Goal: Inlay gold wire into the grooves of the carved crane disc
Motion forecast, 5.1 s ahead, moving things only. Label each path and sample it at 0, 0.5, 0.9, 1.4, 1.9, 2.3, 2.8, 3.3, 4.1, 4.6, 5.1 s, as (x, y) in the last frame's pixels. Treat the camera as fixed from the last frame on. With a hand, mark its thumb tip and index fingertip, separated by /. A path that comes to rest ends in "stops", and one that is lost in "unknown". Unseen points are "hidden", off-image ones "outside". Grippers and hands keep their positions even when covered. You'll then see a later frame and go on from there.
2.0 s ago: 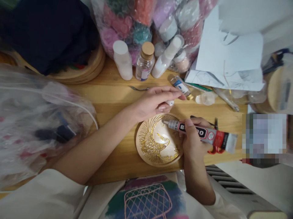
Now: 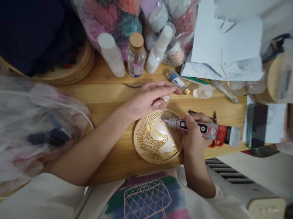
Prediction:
B-7000 glue tube: (204, 129) (204, 128) (205, 128) (202, 128) (203, 129) (209, 123) (212, 114) (208, 113) (224, 122) (226, 124) (223, 123)
small white glue cap: (166, 98) (166, 98) (166, 98) (165, 98) (166, 98) (171, 98) (186, 99) (184, 100) (182, 104) stops
left hand: (175, 88)/(179, 94) (175, 88)/(180, 94) (174, 88)/(180, 94) (174, 88)/(180, 94) (176, 89)/(179, 94) (184, 89)/(179, 95) (187, 99)/(183, 96) (185, 99)/(180, 97) (186, 104)/(178, 99) stops
right hand: (185, 116)/(183, 123) (186, 115)/(183, 123) (187, 115)/(184, 122) (185, 115)/(182, 123) (184, 116)/(182, 123) (209, 111)/(201, 118) (218, 110)/(206, 106) (214, 109)/(203, 105) (211, 113)/(210, 111) stops

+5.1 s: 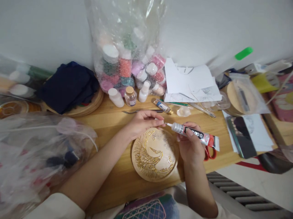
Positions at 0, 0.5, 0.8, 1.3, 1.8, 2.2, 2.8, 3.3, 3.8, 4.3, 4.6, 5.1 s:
B-7000 glue tube: (194, 134) (194, 134) (194, 133) (196, 134) (190, 133) (159, 123) (144, 116) (140, 113) stops
small white glue cap: (163, 123) (163, 123) (162, 123) (162, 123) (158, 121) (140, 123) (127, 119) (118, 116) stops
black tweezers: (186, 128) (186, 128) (186, 128) (186, 128) (186, 128) (186, 128) (180, 125) (190, 129) (202, 142) (178, 147) (176, 148) (174, 147)
left hand: (166, 122)/(162, 120) (165, 122)/(162, 120) (166, 123)/(162, 120) (166, 124)/(162, 120) (168, 130)/(166, 116) (152, 126)/(155, 122) (141, 129)/(145, 123) (150, 127)/(156, 124) (168, 129)/(171, 126) (161, 121)/(165, 121) (159, 121)/(161, 126) (160, 122)/(162, 125)
right hand: (186, 128)/(186, 126) (186, 129)/(186, 126) (185, 129)/(185, 126) (184, 129)/(185, 127) (181, 128)/(182, 127) (178, 136)/(174, 125) (190, 132)/(184, 127) (197, 139)/(193, 131) (223, 162)/(212, 155) (165, 150)/(165, 145) (162, 148)/(160, 144) (162, 146)/(159, 143)

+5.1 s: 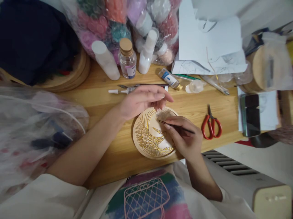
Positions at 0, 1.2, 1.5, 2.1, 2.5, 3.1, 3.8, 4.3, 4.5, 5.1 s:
black tweezers: (177, 127) (177, 125) (178, 125) (203, 130) (181, 132) (176, 129) (175, 128) (173, 127) stops
left hand: (171, 95)/(171, 101) (171, 95)/(172, 100) (171, 93)/(171, 100) (160, 107)/(164, 104) (152, 134)/(156, 116) stops
right hand: (166, 126)/(164, 123) (166, 123)/(166, 120) (166, 124)/(167, 121) (185, 124)/(189, 122) (171, 130)/(167, 122) (168, 128)/(165, 121) (167, 128)/(164, 121) (167, 128)/(160, 118) stops

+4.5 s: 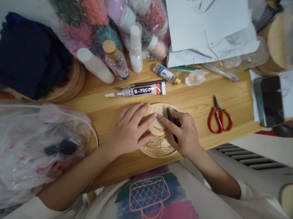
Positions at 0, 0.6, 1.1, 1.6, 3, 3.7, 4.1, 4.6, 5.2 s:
black tweezers: (173, 125) (172, 124) (172, 125) (171, 125) (178, 129) (177, 129) (180, 129) (194, 124) (193, 120)
right hand: (167, 125)/(159, 116) (167, 125)/(159, 116) (166, 126)/(158, 114) (167, 127)/(159, 115) (169, 128)/(168, 119) (169, 127)/(168, 118) (171, 127)/(168, 118) (185, 118)/(187, 108) (186, 115)/(184, 106)

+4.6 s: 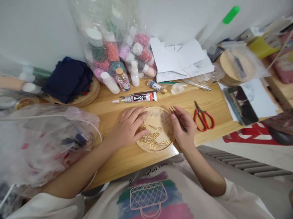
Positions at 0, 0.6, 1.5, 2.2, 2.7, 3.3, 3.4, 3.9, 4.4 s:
wooden crane disc with gold wire: (154, 129) (154, 129) (146, 140) (147, 143) (147, 142) stops
left hand: (149, 131)/(149, 114) (149, 130)/(149, 115) (143, 120)/(144, 114) (148, 139)/(151, 122) (147, 141)/(149, 127) stops
right hand: (172, 116)/(172, 108) (173, 114)/(171, 108) (170, 120)/(168, 115) (169, 119)/(165, 116) stops

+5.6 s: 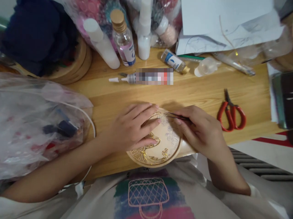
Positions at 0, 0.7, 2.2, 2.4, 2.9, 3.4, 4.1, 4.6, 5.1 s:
black tweezers: (183, 119) (175, 119) (175, 119) (173, 117) (185, 108) (186, 109) (185, 107) (187, 106) (190, 106)
left hand: (156, 142)/(158, 121) (155, 140)/(158, 122) (156, 139)/(158, 121) (154, 138)/(158, 121) (154, 142)/(160, 122) (151, 140)/(159, 121) (153, 140)/(155, 122) (144, 145)/(152, 123) (144, 119)/(150, 112)
right hand: (176, 122)/(170, 114) (169, 119)/(163, 120) (169, 120)/(168, 120) (170, 118)/(167, 117) (179, 107)/(172, 103) (179, 106)/(174, 101) (179, 105)/(173, 101) (180, 104)/(176, 100) (183, 105)/(178, 102)

